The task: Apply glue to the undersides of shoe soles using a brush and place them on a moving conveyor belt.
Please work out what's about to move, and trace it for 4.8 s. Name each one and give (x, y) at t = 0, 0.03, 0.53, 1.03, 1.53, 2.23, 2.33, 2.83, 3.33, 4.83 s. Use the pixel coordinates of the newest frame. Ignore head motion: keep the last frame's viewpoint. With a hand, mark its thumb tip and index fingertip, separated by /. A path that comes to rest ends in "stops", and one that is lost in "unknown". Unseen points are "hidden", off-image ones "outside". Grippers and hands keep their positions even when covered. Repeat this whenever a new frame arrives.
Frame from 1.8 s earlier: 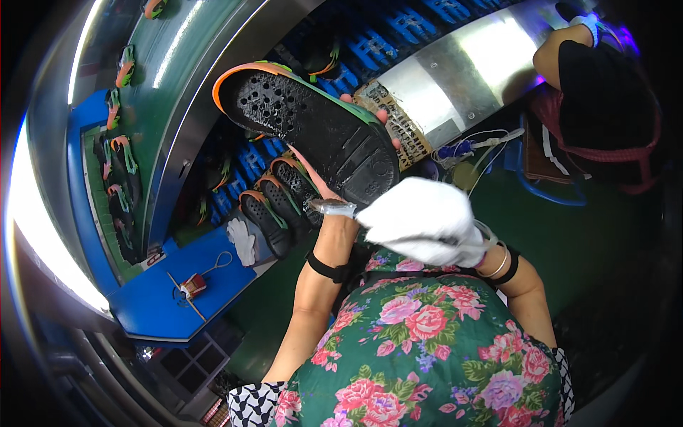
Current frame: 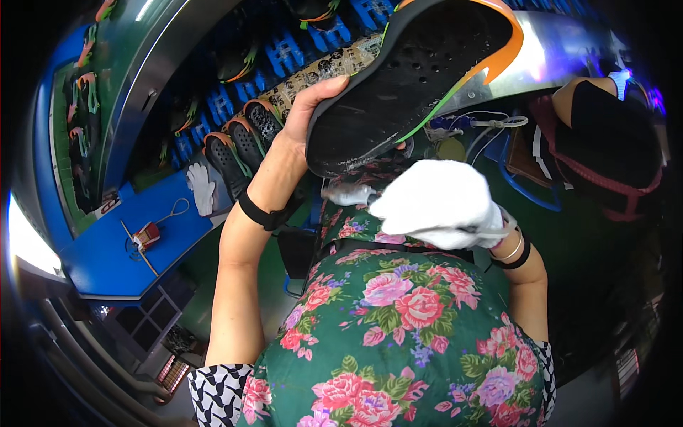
glue brush with black handle: (376, 199) (375, 199) (410, 107) (462, 103) (429, 108) (437, 108) (437, 108) (434, 98) (441, 100) (454, 115)
black sole with orange-green trim: (411, 88) (409, 87) (384, 80) (197, 74) (118, 15) stops
black sole with orange-green trim: hidden hidden hidden hidden hidden hidden hidden hidden outside (369, 116)
left hand: (331, 75)/(376, 77) (336, 76)/(378, 79) (331, 75)/(390, 82) (140, 164)/(230, 66) (138, 31)/outside unknown
right hand: (407, 221)/(387, 217) (409, 228)/(391, 224) (430, 130)/(431, 121) (477, 119)/(485, 110) (444, 112)/(445, 100) (452, 115)/(453, 102) (450, 114)/(450, 101) (449, 106)/(448, 92) (453, 109)/(454, 97) (478, 135)/(474, 103)

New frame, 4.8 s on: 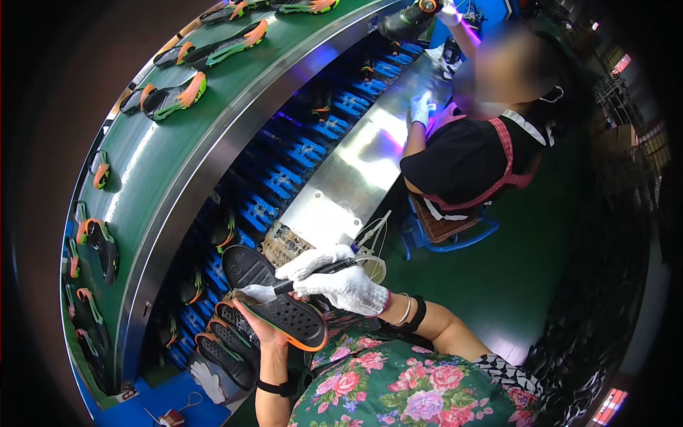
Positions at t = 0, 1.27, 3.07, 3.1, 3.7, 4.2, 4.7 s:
glue brush with black handle: (283, 288) (270, 290) (292, 292) (294, 285) (300, 293) (314, 284) (314, 289)
black sole with orange-green trim: (274, 299) (284, 295) (263, 266) (263, 265) (254, 256) stops
left hand: (234, 301)/(274, 283) (241, 309)/(272, 268) (240, 273)/(287, 256) (239, 272)/(286, 255) (218, 279)/(273, 244) (231, 262)/(274, 243) (237, 259)/(272, 241)
right hand: (302, 288)/(290, 275) (293, 302)/(284, 298) (318, 302)/(306, 293) (320, 299)/(308, 288) (326, 304)/(315, 297) (331, 292)/(329, 283) (336, 299)/(329, 292)

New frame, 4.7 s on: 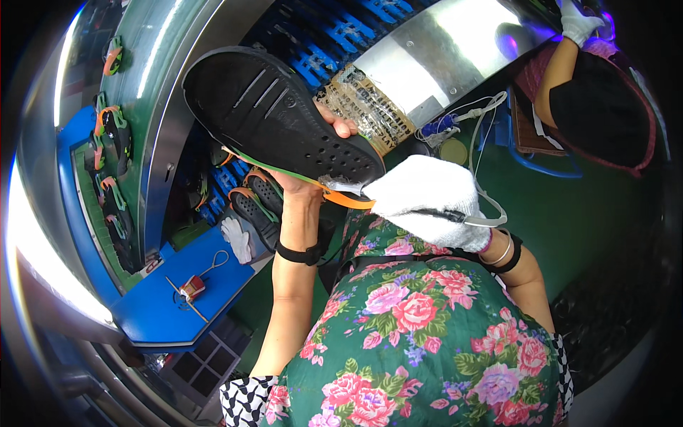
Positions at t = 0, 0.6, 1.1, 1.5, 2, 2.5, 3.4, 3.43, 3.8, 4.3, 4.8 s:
glue brush with black handle: (365, 191) (376, 184) (378, 184) (382, 179) (386, 171) (398, 161) (398, 154) (397, 156) (394, 165) (406, 183) (416, 100)
black sole with orange-green trim: (281, 124) (278, 121) (277, 110) (284, 98) (291, 89) (291, 86) (335, 75) (338, 72) (364, 86) (394, 96) (379, 119)
left hand: (259, 133)/(316, 109) (229, 150)/(314, 107) (254, 136)/(321, 101) (246, 120)/(322, 87) (241, 115)/(322, 73) (268, 101)/(328, 71) (248, 82)/(369, 53) (249, 79)/(372, 50) (273, 66)/(389, 60) (343, 49)/(408, 83) (351, 106)/(387, 104)
right hand: (391, 212)/(385, 203) (399, 206)/(398, 198) (402, 206)/(399, 197) (404, 213)/(392, 203) (407, 206)/(394, 200) (421, 193)/(414, 185) (420, 187)/(409, 181) (419, 194)/(407, 186) (415, 198)/(401, 190) (440, 202)/(428, 198) (426, 120)/(420, 107)

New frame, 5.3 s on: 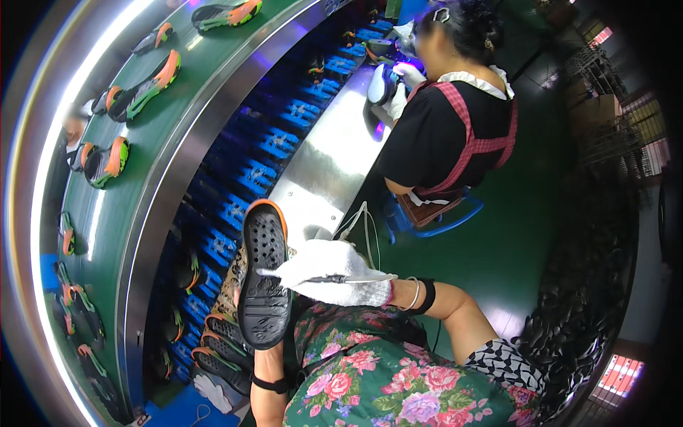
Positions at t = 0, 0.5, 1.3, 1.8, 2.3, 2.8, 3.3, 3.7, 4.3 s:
glue brush with black handle: (286, 274) (259, 269) (244, 277) (253, 292) (271, 304) (281, 307) (286, 326) (293, 337) (288, 322)
black sole with orange-green trim: (265, 275) (254, 283) (244, 275) (222, 271) (220, 281) (223, 279) (233, 273) (248, 266) (265, 253)
left hand: (231, 290)/(255, 271) (238, 290)/(269, 262) (233, 286)/(269, 257) (215, 286)/(255, 244) (207, 288)/(239, 243) (203, 290)/(238, 244) (205, 283)/(255, 243) (215, 272)/(258, 246) (229, 263)/(261, 247)
right hand: (298, 288)/(289, 279) (287, 286)/(273, 281) (274, 292)/(258, 285) (279, 309)/(263, 303) (296, 313)/(284, 308) (304, 322)/(294, 321) (313, 338)/(300, 335) (319, 340)/(303, 340) (315, 330)/(302, 329)

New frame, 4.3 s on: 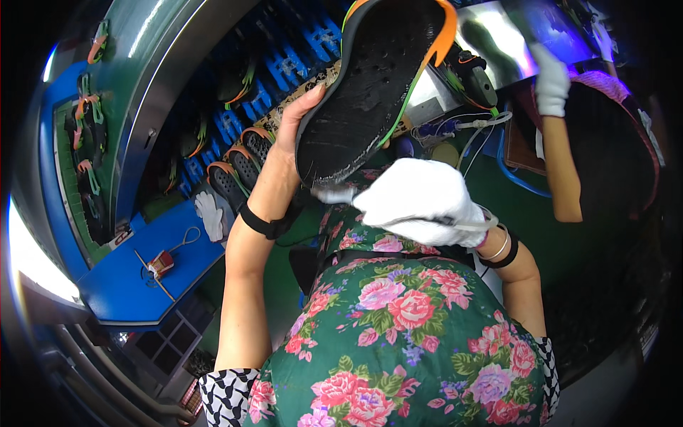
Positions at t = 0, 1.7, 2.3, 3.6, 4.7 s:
glue brush with black handle: (356, 197) (435, 134) (400, 136) (435, 142) (384, 167)
black sole with orange-green trim: (370, 91) (189, 143) (104, 75) stops
left hand: (304, 84)/(354, 84) (164, 171)/(206, 113) (109, 124)/(128, 68) unknown
right hand: (386, 226)/(374, 218) (455, 137)/(456, 123) (422, 139)/(412, 126) (451, 147)/(445, 133) (408, 187)/(408, 171)

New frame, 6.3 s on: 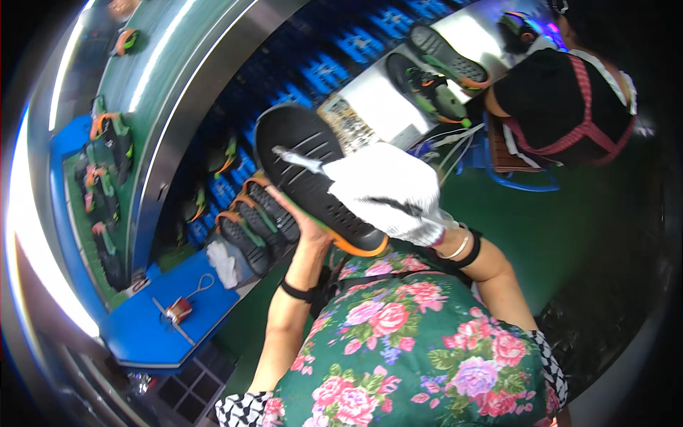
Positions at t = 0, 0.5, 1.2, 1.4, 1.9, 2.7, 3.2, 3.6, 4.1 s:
glue brush with black handle: (326, 169) (312, 197) (324, 210) (333, 202) (333, 221) (343, 217) (349, 211) stops
black sole with orange-green trim: (317, 179) (303, 175) (288, 164) (279, 167) (267, 171) (261, 172) (260, 167) (267, 159) (275, 150)
left hand: (269, 193)/(292, 158) (277, 206)/(312, 193) (260, 188)/(326, 163) (239, 194)/(312, 154) (237, 209)/(299, 159) (247, 199)/(293, 156) (231, 208)/(295, 153) (244, 192)/(308, 146) (248, 183)/(306, 138)
right hand: (354, 201)/(342, 187) (336, 231)/(318, 224) (345, 242)/(330, 234) (358, 230)/(345, 218) (356, 246)/(345, 240) (367, 239)/(357, 232) (372, 234)/(363, 226) stops

